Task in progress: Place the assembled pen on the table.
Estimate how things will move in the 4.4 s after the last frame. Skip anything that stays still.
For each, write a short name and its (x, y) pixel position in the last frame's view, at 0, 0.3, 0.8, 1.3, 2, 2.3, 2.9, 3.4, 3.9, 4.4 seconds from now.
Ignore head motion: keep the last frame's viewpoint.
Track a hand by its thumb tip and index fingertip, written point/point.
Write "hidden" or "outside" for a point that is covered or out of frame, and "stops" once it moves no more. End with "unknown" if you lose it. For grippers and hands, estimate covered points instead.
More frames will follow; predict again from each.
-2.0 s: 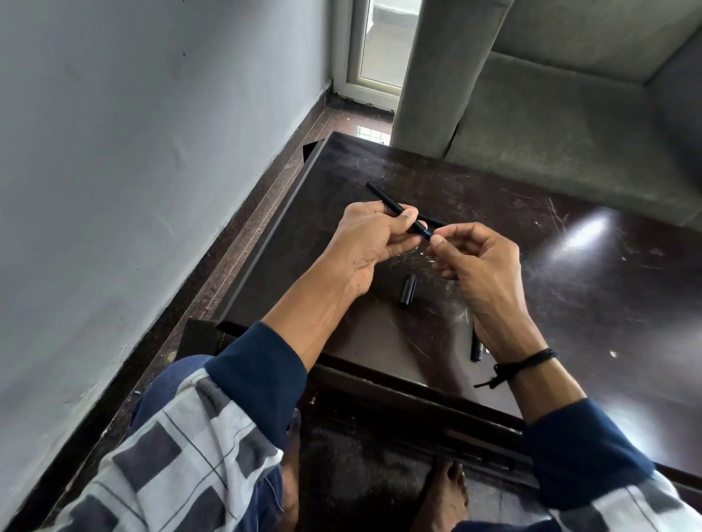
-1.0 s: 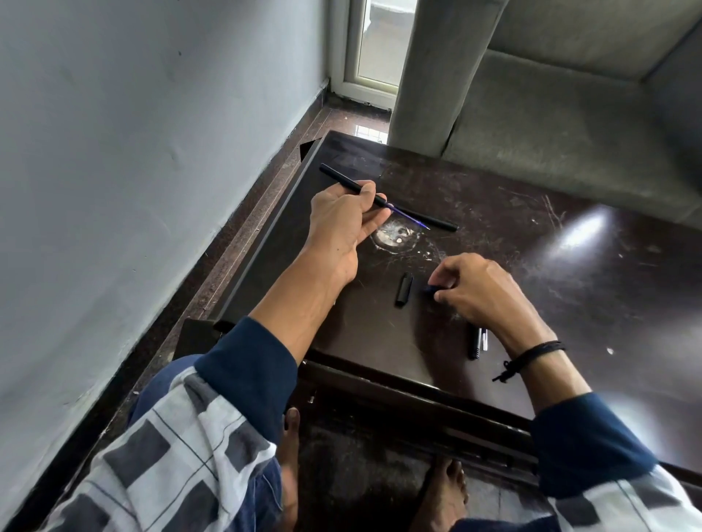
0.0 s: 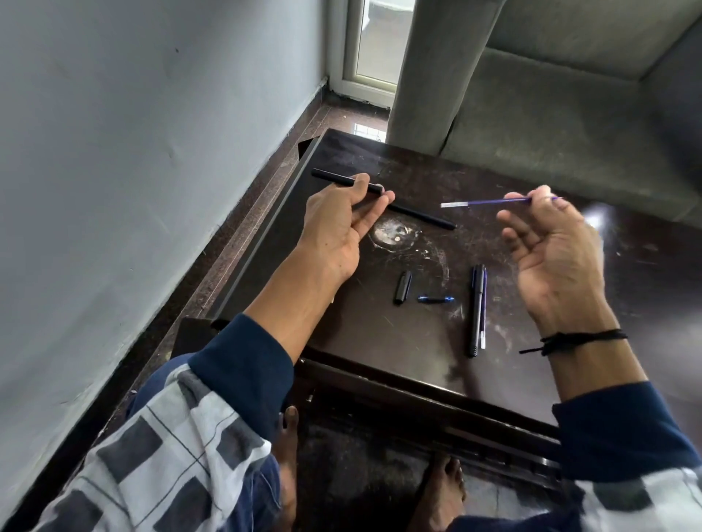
black pen barrel: (347, 181) (352, 183) (352, 183) (335, 172) (310, 157) (311, 157) (317, 159) (380, 183) (372, 186) (372, 186)
blue ink refill: (490, 202) (512, 272) (504, 315) (490, 312) stops
blue ink refill: hidden hidden hidden (337, 274) (337, 274) (361, 268) (358, 268) (414, 219) (413, 220) (421, 226)
left hand: (370, 185)/(372, 186) (375, 188)/(375, 191) (375, 190)/(376, 191) (359, 177)/(360, 181) (333, 158)/(335, 160) (335, 158)/(337, 160) (338, 160)/(340, 162) (400, 194)/(405, 193) (390, 201)/(395, 198) (394, 198)/(397, 197)
right hand: (536, 190)/(535, 197) (507, 235)/(515, 249) (488, 282)/(507, 293) (486, 260)/(499, 276) (356, 301)/(329, 274) (369, 295)/(359, 287) (369, 270)/(361, 270) (422, 224)/(418, 217) (410, 223)/(424, 219) (418, 233)/(411, 221)

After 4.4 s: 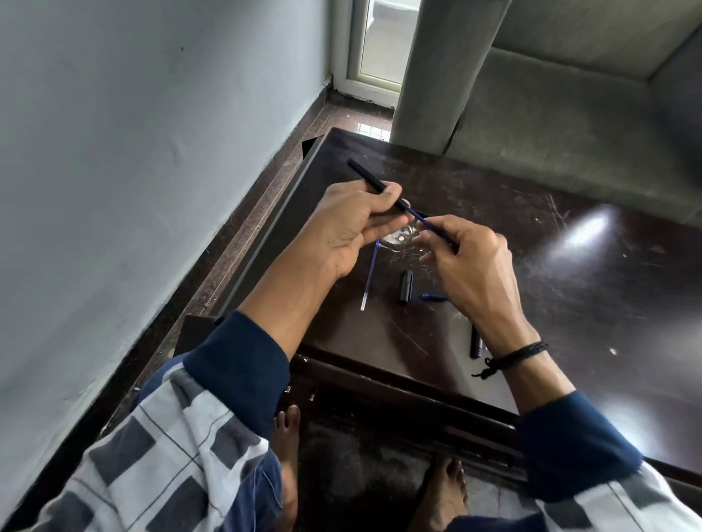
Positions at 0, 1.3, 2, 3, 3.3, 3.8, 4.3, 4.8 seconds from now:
black pen barrel: (377, 184) (349, 171) (364, 176) stops
blue pen tip section: (433, 297) (432, 297) (427, 232) (431, 243) stops
blue ink refill: (428, 225) (397, 202) (409, 213) stops
left hand: (399, 197)/(402, 196) (374, 181)/(370, 181) (387, 187)/(389, 188) stops
right hand: (423, 232)/(416, 221) (432, 303)/(423, 291) (425, 239)/(425, 227) (427, 241)/(428, 231) (429, 252)/(432, 245) (426, 252)/(435, 242) (426, 250)/(430, 247) (431, 242)/(433, 234)

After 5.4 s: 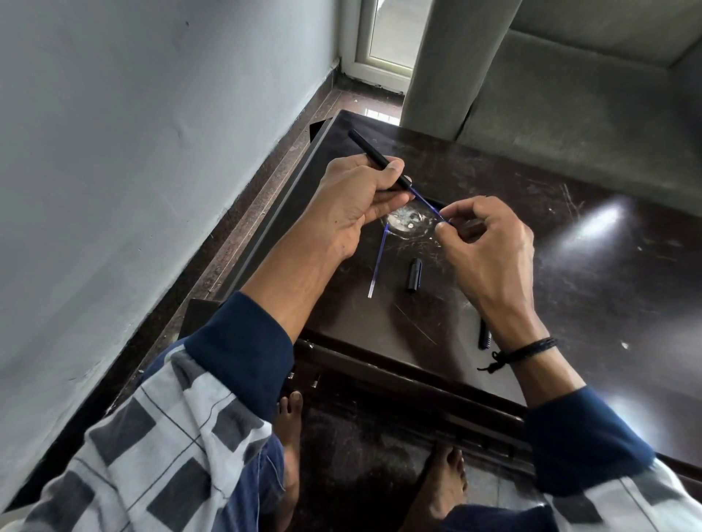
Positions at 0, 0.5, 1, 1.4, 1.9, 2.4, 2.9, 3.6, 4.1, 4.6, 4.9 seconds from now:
black pen barrel: (380, 159) (380, 160) (384, 162) (384, 160) (407, 176) stops
blue pen tip section: (445, 223) (444, 222) (439, 221) (437, 218) (435, 213) (435, 215) (437, 214) (445, 225) (446, 226) (441, 216) (443, 218)
left hand: (400, 173)/(404, 171) (400, 173)/(404, 171) (403, 175)/(408, 175) (403, 174)/(407, 176) (426, 192)/(428, 194) (424, 194)/(426, 196) (420, 192)/(425, 192) (418, 189)/(422, 188) stops
right hand: (444, 222)/(443, 216) (446, 223)/(442, 218) (440, 221)/(441, 216) (434, 221)/(439, 212) (435, 214)/(438, 207) (434, 217)/(438, 209) (430, 212)/(439, 204) (428, 217)/(436, 203) (425, 215)/(436, 204) (428, 215)/(433, 208) (432, 213)/(440, 210)

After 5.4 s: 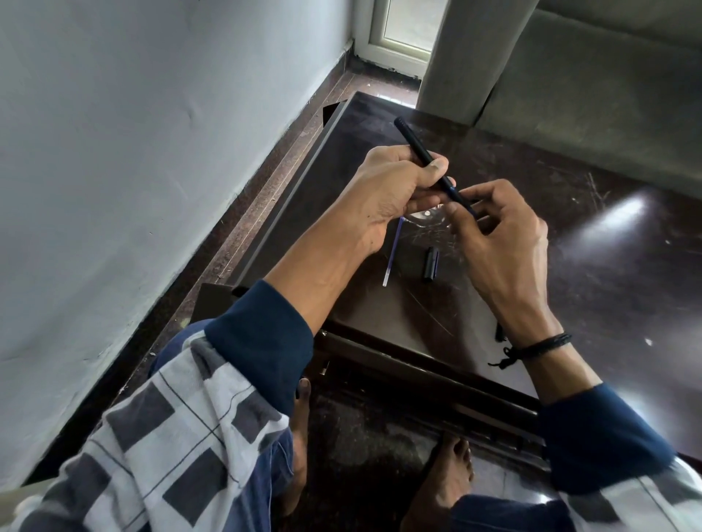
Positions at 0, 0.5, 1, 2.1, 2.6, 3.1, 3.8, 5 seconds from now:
black pen barrel: (428, 162) (427, 163) (428, 160) (429, 161) (428, 165) (430, 166) (431, 169) (401, 152)
blue pen tip section: (465, 204) (460, 209) (457, 201) (462, 202) (457, 198) (457, 198) (459, 198) (439, 185)
left hand: (439, 170)/(442, 170) (436, 170)/(441, 170) (437, 170)/(441, 171) (436, 172)/(439, 172) (439, 175)/(440, 174) (441, 177)/(442, 177) (442, 182)/(445, 179) (409, 152)/(413, 148)
right hand: (452, 200)/(461, 197) (444, 208)/(457, 199) (446, 198)/(447, 198) (449, 197)/(457, 194) (457, 196)/(459, 198) (464, 192)/(454, 211) (459, 199)/(462, 203) (453, 253)/(457, 246)

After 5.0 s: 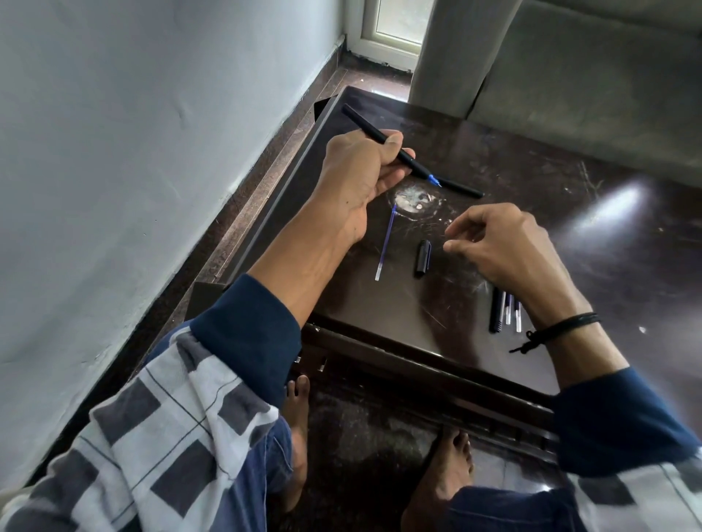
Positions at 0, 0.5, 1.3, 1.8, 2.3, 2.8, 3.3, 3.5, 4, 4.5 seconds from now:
black pen barrel: (389, 144) (388, 143) (397, 147) (415, 161) (421, 173) (429, 172) (440, 183) (453, 175) (438, 179) (436, 179)
black pen cap: (422, 258) (423, 252) (479, 193) (453, 182) (455, 190) (458, 188) (470, 199) (480, 191) (463, 198) (459, 194)
left hand: (397, 144)/(401, 140) (394, 143)/(399, 138) (406, 151)/(406, 149) (418, 161)/(418, 161) (422, 175)/(424, 175) (399, 175)/(392, 163) (385, 183)/(386, 171) (363, 157)/(366, 139) (356, 146)/(361, 130) (360, 144)/(366, 132)
right hand: (444, 245)/(449, 238) (406, 262)/(420, 237) (486, 184)/(493, 182) (470, 186)/(482, 185) (464, 195)/(480, 198) (467, 190)/(481, 197) (473, 207)/(480, 207) (490, 201)/(491, 198) (473, 196)/(473, 199) (469, 198)/(474, 195)

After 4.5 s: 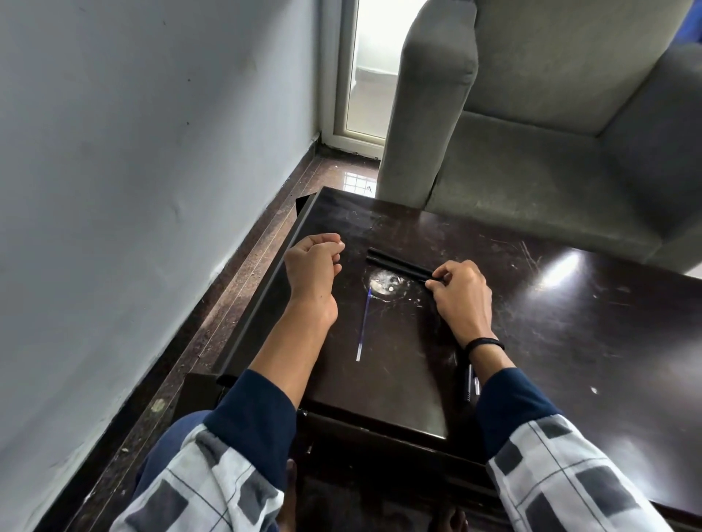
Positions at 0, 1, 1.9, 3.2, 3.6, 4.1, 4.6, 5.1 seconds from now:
black pen barrel: (401, 271) (431, 288) stops
black pen with blue tip: (466, 378) (466, 378) (453, 372) (428, 308) (425, 311) (468, 321) (456, 303) (416, 280)
black pen cap: hidden (468, 327) (442, 334) (410, 291) (398, 277) (413, 331) (413, 355) (413, 355)
left hand: (337, 247)/(341, 238) (366, 261)/(368, 250) (375, 264)/(378, 254) (404, 282)/(406, 280) (391, 265)/(392, 261) (424, 325)/(410, 315) (444, 294)/(435, 313) (409, 266)/(414, 268)
right hand: (432, 280)/(436, 277) (468, 345)/(479, 343) (440, 342)/(441, 326) (419, 296)/(421, 325) (412, 292)/(411, 326) (461, 280)/(447, 299) (461, 283)/(454, 288) (428, 296)/(430, 294)

